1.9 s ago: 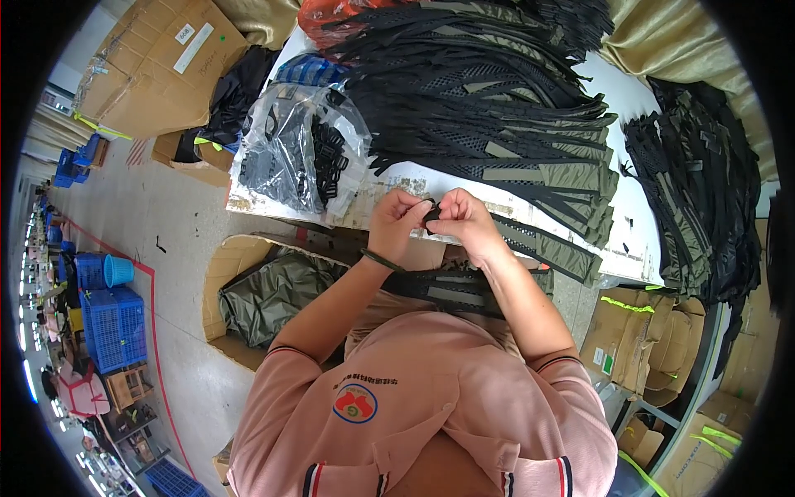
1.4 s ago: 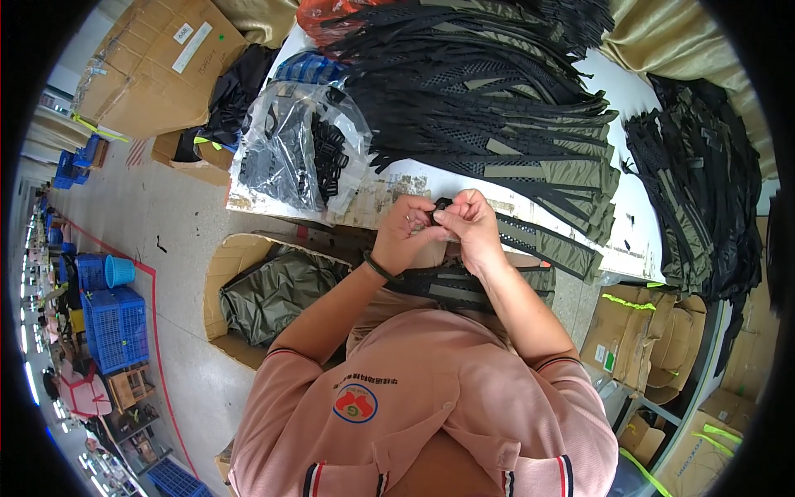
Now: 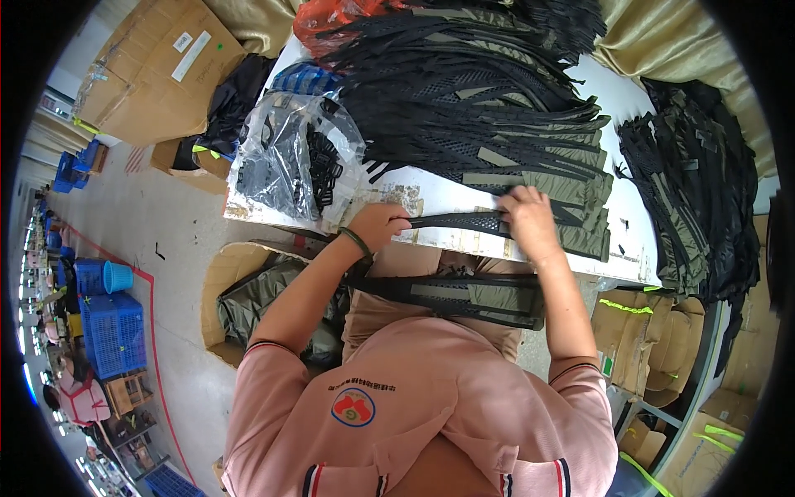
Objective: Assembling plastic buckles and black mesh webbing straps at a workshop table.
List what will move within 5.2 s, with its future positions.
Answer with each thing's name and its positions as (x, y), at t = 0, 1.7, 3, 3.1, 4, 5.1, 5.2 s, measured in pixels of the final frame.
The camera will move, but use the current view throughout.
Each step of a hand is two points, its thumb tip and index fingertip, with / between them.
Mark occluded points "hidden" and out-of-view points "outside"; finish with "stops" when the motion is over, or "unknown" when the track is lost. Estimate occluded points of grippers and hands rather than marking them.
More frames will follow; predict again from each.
black mesh and olive strap: (497, 224) (522, 246) (519, 247) (520, 246) (520, 245) (449, 298) (449, 298)
black plastic buckle: hidden (422, 220) (427, 222) (431, 223) (434, 234) hidden hidden
left hand: (409, 223)/(404, 228) (410, 215)/(418, 217) (423, 213)/(416, 215) (423, 214)/(416, 216) (433, 247)/(433, 239) (411, 222)/(407, 222) (407, 226)/(404, 230)
right hand: (508, 217)/(505, 205) (437, 226)/(431, 225) (434, 228)/(438, 221) (435, 230)/(441, 218) (441, 225)/(437, 227) (530, 217)/(526, 213) (507, 212)/(503, 195)

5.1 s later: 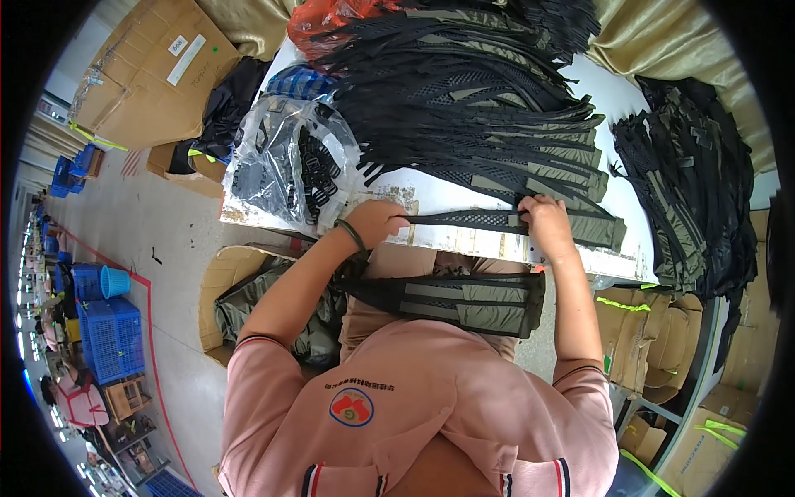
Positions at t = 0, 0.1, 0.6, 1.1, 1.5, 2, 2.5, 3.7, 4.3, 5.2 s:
black mesh and olive strap: (507, 222) (495, 223) (499, 230) (506, 231) (515, 241) (526, 244) (526, 245) (520, 254) (514, 249) (513, 246)
black plastic buckle: hidden hidden hidden (360, 191) (408, 212) (417, 232) (417, 237) (420, 231) (426, 229) (435, 233)
left hand: (406, 224)/(402, 223) (403, 228)/(400, 231) (323, 189)/(316, 173) (369, 199)/(368, 195) (396, 206)/(405, 210) (408, 219)/(413, 225) (411, 225)/(418, 229) (413, 219)/(418, 224) (418, 216)/(416, 219) (431, 249)/(433, 235)
right hand: (525, 217)/(522, 212) (502, 212)/(499, 195) (410, 228)/(410, 226) (419, 218)/(416, 213) (428, 226)/(424, 224) (432, 242)/(429, 241) (432, 246)/(429, 245) (432, 235)/(430, 226) (430, 235)/(435, 225) (432, 244)/(449, 237)

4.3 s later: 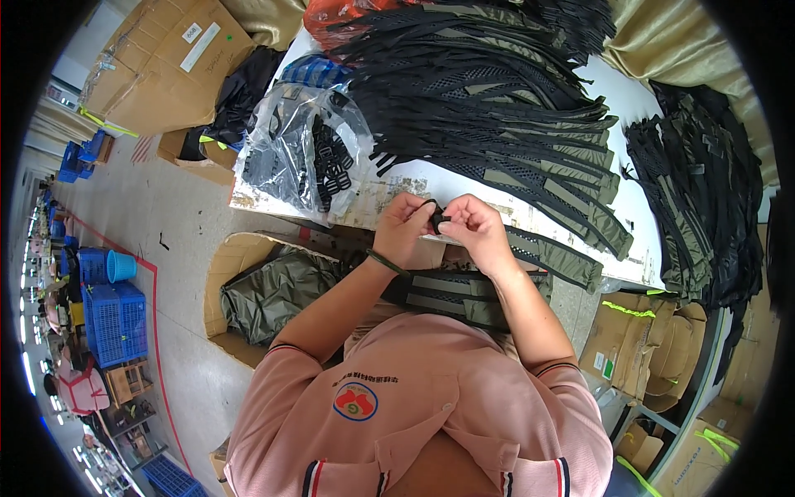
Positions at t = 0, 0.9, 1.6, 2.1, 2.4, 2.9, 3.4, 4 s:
black mesh and olive strap: (524, 245) (523, 243) (523, 240) (522, 242) (533, 246) (459, 290) (454, 295) (454, 295)
black mesh and olive strap: hidden hidden hidden hidden hidden (530, 195) (528, 213) (529, 231)
left hand: (430, 207)/(428, 210) (442, 241)/(445, 226) (439, 245)/(443, 225) (441, 244)/(444, 224) (441, 248)/(448, 239) (365, 278)/(373, 267) (421, 212)/(423, 174) (417, 214)/(417, 211)
right hand: (441, 226)/(447, 217) (443, 236)/(461, 230) (441, 240)/(463, 232) (448, 226)/(461, 224) (453, 225)/(453, 230) (508, 175)/(516, 155) (463, 198)/(463, 193) (448, 223)/(443, 214)

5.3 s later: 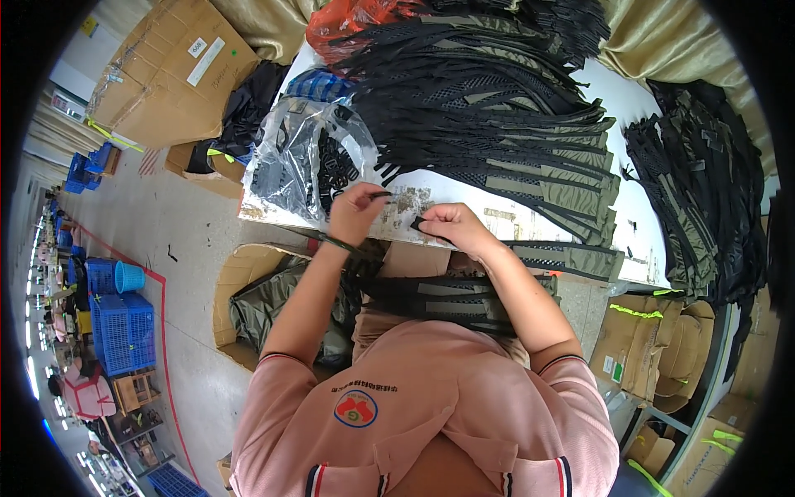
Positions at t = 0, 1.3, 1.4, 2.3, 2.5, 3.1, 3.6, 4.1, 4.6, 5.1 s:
black mesh and olive strap: (528, 253) (530, 266) (531, 267) (518, 268) (519, 267) (518, 268) (526, 273) (460, 294) stops
black mesh and olive strap: hidden hidden hidden hidden hidden hidden hidden (523, 202) (528, 217) (518, 230)
black plastic buckle: (378, 195) (427, 221) (428, 220) (434, 229) (437, 231) (444, 226) (445, 241) (366, 273) hidden hidden
left hand: (381, 205)/(378, 191) (419, 233)/(422, 222) (418, 232)/(422, 222) (432, 219)/(430, 220) (432, 221)/(428, 221) (433, 235)/(434, 227) (443, 250)/(445, 237) (374, 280)/(369, 264) (423, 211)/(420, 206) (354, 193)/(345, 185)
right hand: (423, 227)/(422, 228) (434, 226)/(432, 226) (437, 224)/(434, 219) (443, 239)/(444, 235) (439, 241)/(445, 230) (442, 236)/(456, 230) (451, 228)/(450, 227) (476, 187)/(477, 178) (493, 212)/(492, 206) (432, 219)/(431, 214)

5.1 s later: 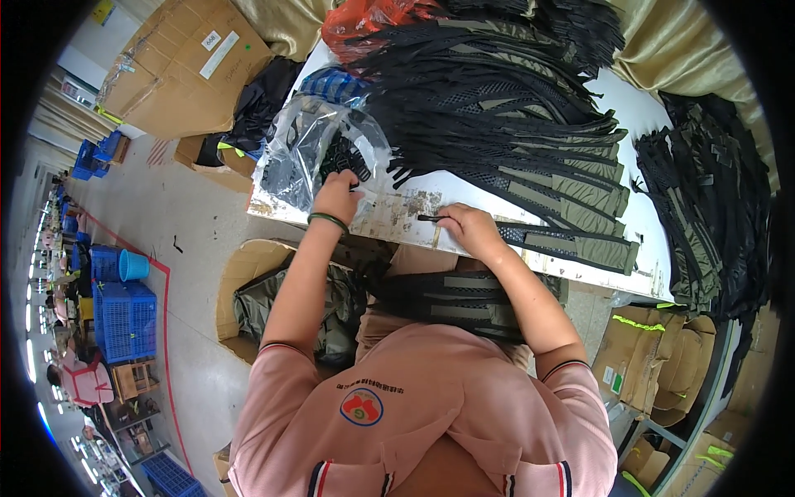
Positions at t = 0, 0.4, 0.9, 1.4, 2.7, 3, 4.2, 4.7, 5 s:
black mesh and olive strap: (527, 237) (528, 238) (537, 249) (540, 262) (536, 262) (529, 257) (504, 267) (468, 296) (468, 296)
black plastic buckle: hidden (352, 177) (413, 208) (419, 211) (431, 223) (435, 223) (432, 260) hidden hidden
left hand: (365, 193)/(357, 184) (352, 197)/(351, 179) (401, 202)/(407, 203) (410, 204)/(418, 205) (419, 208)/(430, 214) (435, 205)/(432, 210) (432, 270)/(433, 258) (443, 212)/(446, 191) (438, 186)/(436, 179)
right hand: (442, 222)/(442, 218) (446, 215)/(445, 214) (446, 215)/(443, 209) (439, 221)/(435, 216) (442, 226)/(439, 218) (444, 227)/(444, 219) (463, 218)/(460, 219) (525, 199)/(526, 195) (530, 209)/(538, 193)

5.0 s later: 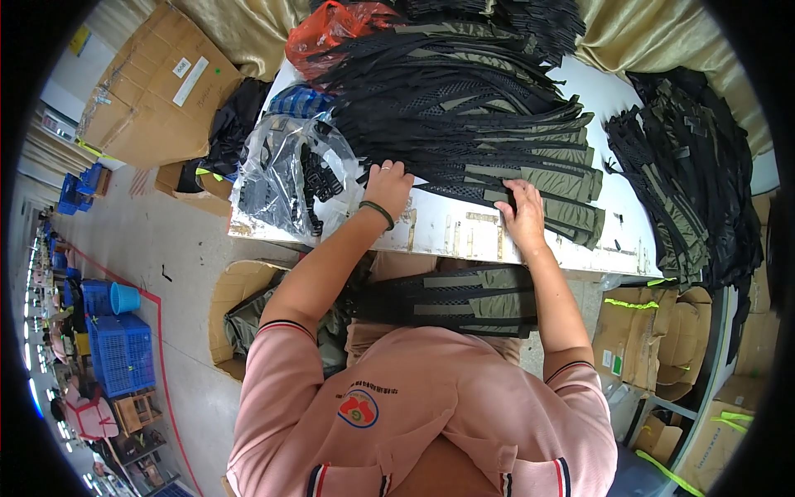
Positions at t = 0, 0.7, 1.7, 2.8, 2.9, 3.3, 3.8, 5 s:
black mesh and olive strap: (499, 199) (504, 220) (507, 226) (513, 230) (513, 230) (514, 231) (514, 230) (510, 225)
black plastic buckle: hidden hidden (389, 216) (416, 233) (418, 235) (417, 234) (421, 237) (434, 234)
left hand: (409, 191)/(407, 184) (380, 212)/(381, 215) (379, 210)/(382, 212) (412, 223)/(421, 226) (412, 226)/(423, 228) (410, 224)/(415, 226) (412, 223)/(422, 224) (427, 245)/(427, 236)
right hand: (502, 203)/(509, 186) (418, 227)/(415, 217) (422, 224)/(416, 220) (430, 237)/(424, 236) (431, 240)/(427, 239) (431, 243)/(431, 239) (431, 239)/(426, 232) (433, 243)/(446, 233)

